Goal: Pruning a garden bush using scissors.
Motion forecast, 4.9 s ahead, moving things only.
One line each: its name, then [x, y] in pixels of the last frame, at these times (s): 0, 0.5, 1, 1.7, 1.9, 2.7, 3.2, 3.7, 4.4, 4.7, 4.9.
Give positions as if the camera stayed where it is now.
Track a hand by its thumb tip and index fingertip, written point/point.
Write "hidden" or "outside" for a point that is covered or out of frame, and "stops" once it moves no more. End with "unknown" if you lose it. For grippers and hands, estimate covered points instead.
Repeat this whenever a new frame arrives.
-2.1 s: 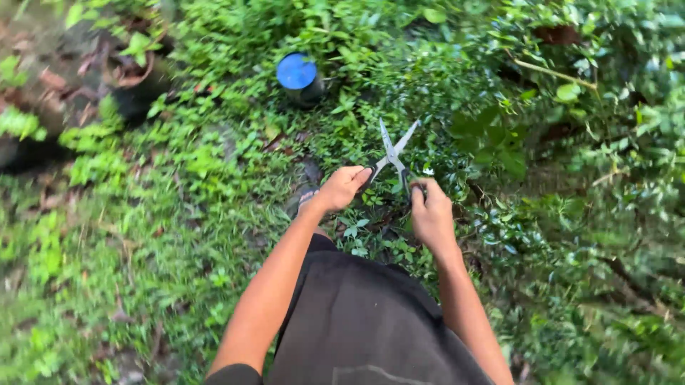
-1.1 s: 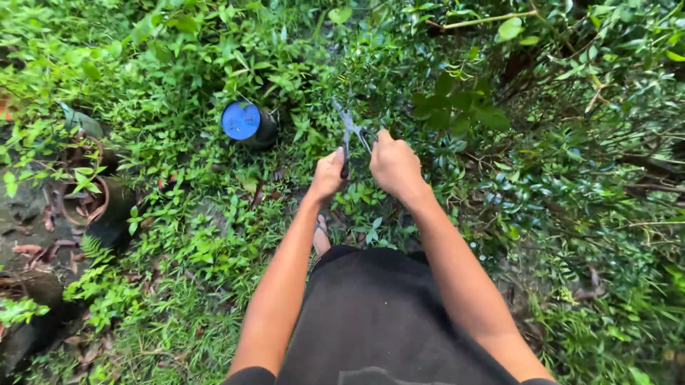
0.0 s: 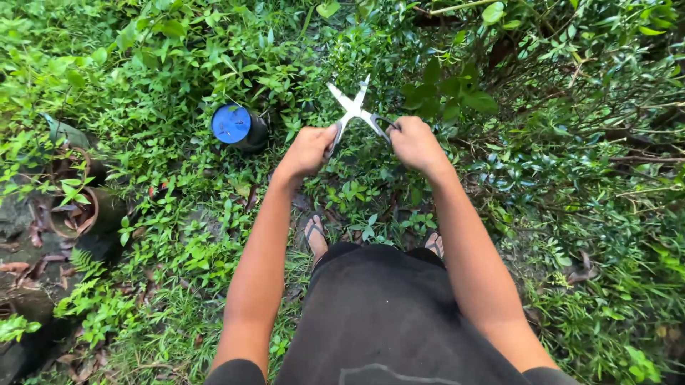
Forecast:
black-handled metal scissors: [354, 110] [360, 95] [354, 119] [332, 106] [333, 97] [336, 123] [344, 94] [342, 79] [349, 78] [344, 83] [329, 83]
left hand: [335, 127]/[329, 151] [352, 110]/[353, 131] [346, 137]/[355, 155] [311, 129]/[305, 152] [316, 119]/[314, 142] [325, 138]/[333, 157] [320, 105]/[311, 127] [318, 86]/[306, 105] [339, 91]/[339, 109] [332, 96]/[336, 116] [324, 104]/[329, 125]
right hand: [394, 132]/[390, 137] [379, 126]/[382, 138] [374, 149]/[372, 153] [368, 108]/[367, 111] [361, 104]/[366, 104] [347, 151]/[356, 143] [379, 110]/[383, 118] [376, 93]/[380, 104] [361, 99]/[364, 102] [357, 100]/[361, 99] [349, 112]/[351, 104]

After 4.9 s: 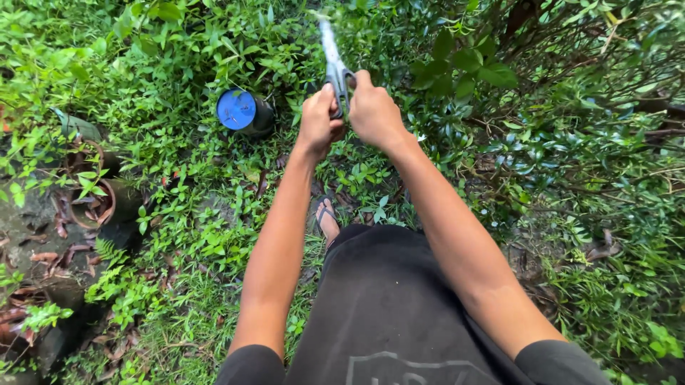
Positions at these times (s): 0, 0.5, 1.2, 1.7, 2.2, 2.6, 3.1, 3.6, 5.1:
black-handled metal scissors: [334, 64] [341, 58] [345, 51] [346, 112] [399, 109] [392, 88] [394, 91] [436, 106] [409, 155]
left hand: [330, 87]/[335, 109] [322, 74]/[320, 98] [331, 67]/[333, 89] [336, 141]/[339, 162] [376, 128]/[367, 152] [378, 112]/[378, 136] [385, 114]/[389, 139] [410, 141]/[409, 165] [394, 195]/[392, 219]
right hand: [356, 94]/[358, 85] [375, 80]/[372, 87] [350, 69]/[355, 67] [383, 144]/[375, 124] [439, 132]/[436, 132] [421, 113]/[427, 117] [414, 124]/[414, 123] [483, 141]/[479, 136] [462, 197]/[458, 186]

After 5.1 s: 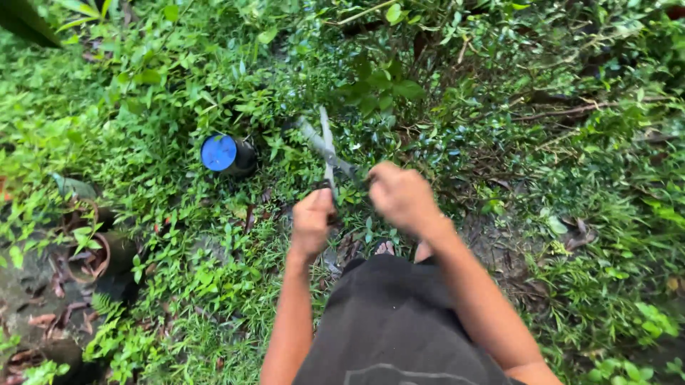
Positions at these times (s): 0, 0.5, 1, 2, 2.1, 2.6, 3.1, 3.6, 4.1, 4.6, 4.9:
black-handled metal scissors: [331, 156] [346, 149] [368, 131] [308, 18] [308, 9] [317, 30] [317, 17] [327, 5] [342, 4] outside outside
left hand: [325, 192]/[328, 212] [329, 181]/[328, 204] [352, 165]/[352, 189] [286, 45]/[284, 74] [291, 37]/[287, 66] [313, 45]/[323, 60] [298, 43]/[296, 69] [314, 22]/[313, 48] [333, 22]/[335, 61] outside outside
right hand: [377, 184]/[375, 177] [401, 159]/[399, 156] [426, 134]/[420, 129] [346, 11]/[350, 13] [341, 1]/[343, 4] [314, 40]/[327, 33] [354, 36]/[349, 24] [357, 28]/[350, 33] [367, 28]/[360, 19] [451, 43]/[444, 26] [448, 41]/[439, 24]

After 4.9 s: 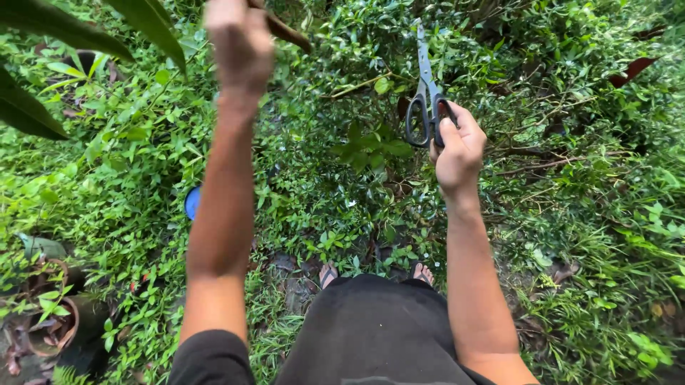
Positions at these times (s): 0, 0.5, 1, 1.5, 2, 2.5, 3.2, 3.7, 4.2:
black-handled metal scissors: [426, 80] [370, 99] [355, 114] [348, 83] [349, 87] [361, 82] [336, 64] [338, 51] [309, 73]
left hand: [254, 8]/[257, 6] [268, 107]/[266, 113] [353, 134]/[358, 149] [327, 92]/[330, 106] [336, 96]/[336, 95] [335, 94]/[338, 97] [310, 74]/[313, 79] [326, 65]/[334, 77] [283, 89]/[288, 92]
right hand: [446, 117]/[436, 102] [394, 125]/[383, 114] [380, 138]/[373, 128] [382, 100]/[372, 101] [368, 105]/[363, 98] [398, 100]/[394, 96] [376, 73]/[372, 70] [349, 66]/[352, 64] [347, 68]/[341, 61]

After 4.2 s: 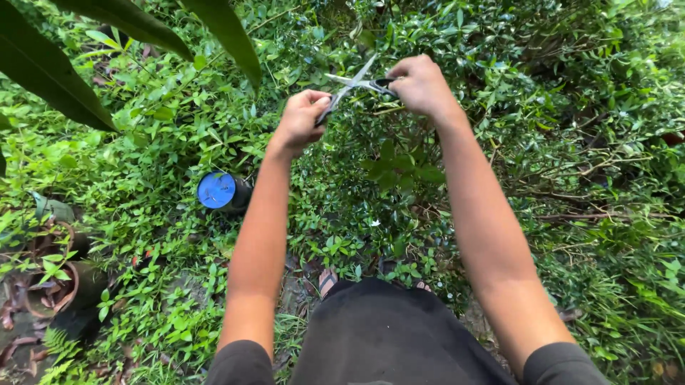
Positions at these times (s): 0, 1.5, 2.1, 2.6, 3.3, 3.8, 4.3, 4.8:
black-handled metal scissors: [354, 83] [351, 68] [368, 65] [406, 46] [402, 50] [427, 108] [439, 156] [465, 179]
left hand: [325, 95]/[329, 98] [327, 80]/[332, 86] [340, 73]/[343, 77] [380, 54]/[380, 59] [383, 63]/[385, 65] [406, 124]/[408, 120] [430, 178]/[430, 170] [454, 209]/[454, 202]
right hand: [395, 84]/[390, 75] [390, 76]/[381, 71] [394, 88]/[391, 76] [436, 69]/[434, 62] [413, 76]/[417, 81] [436, 137]/[434, 130] [456, 189]/[452, 184] [484, 222]/[479, 198]

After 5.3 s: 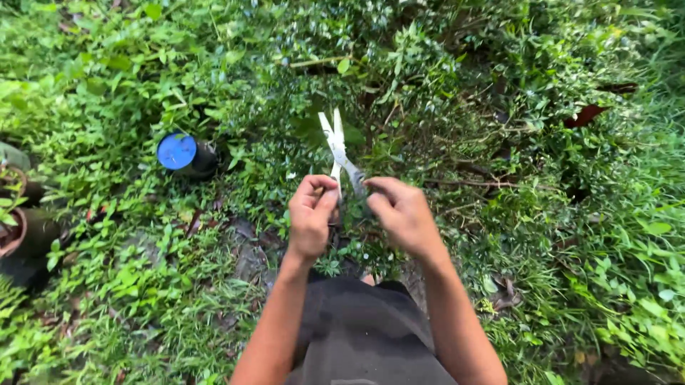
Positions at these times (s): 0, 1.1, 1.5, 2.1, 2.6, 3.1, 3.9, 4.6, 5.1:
black-handled metal scissors: [339, 155] [287, 259] [324, 288] [398, 294] [415, 208] [409, 200] [415, 180] stops
left hand: [332, 189]/[332, 185] [267, 289]/[273, 284] [301, 315]/[309, 311] [368, 304]/[372, 284] [391, 224]/[384, 226] [393, 217]/[388, 224] [391, 184]/[378, 190] [396, 205]/[391, 214] [391, 197]/[382, 206]
right hand: [370, 202]/[365, 187] [324, 300]/[325, 283] [356, 335]/[358, 320] [432, 330]/[430, 319] [443, 239]/[441, 235] [411, 235]/[415, 236] [436, 215]/[435, 217] [417, 225]/[419, 226] [434, 219]/[432, 222]

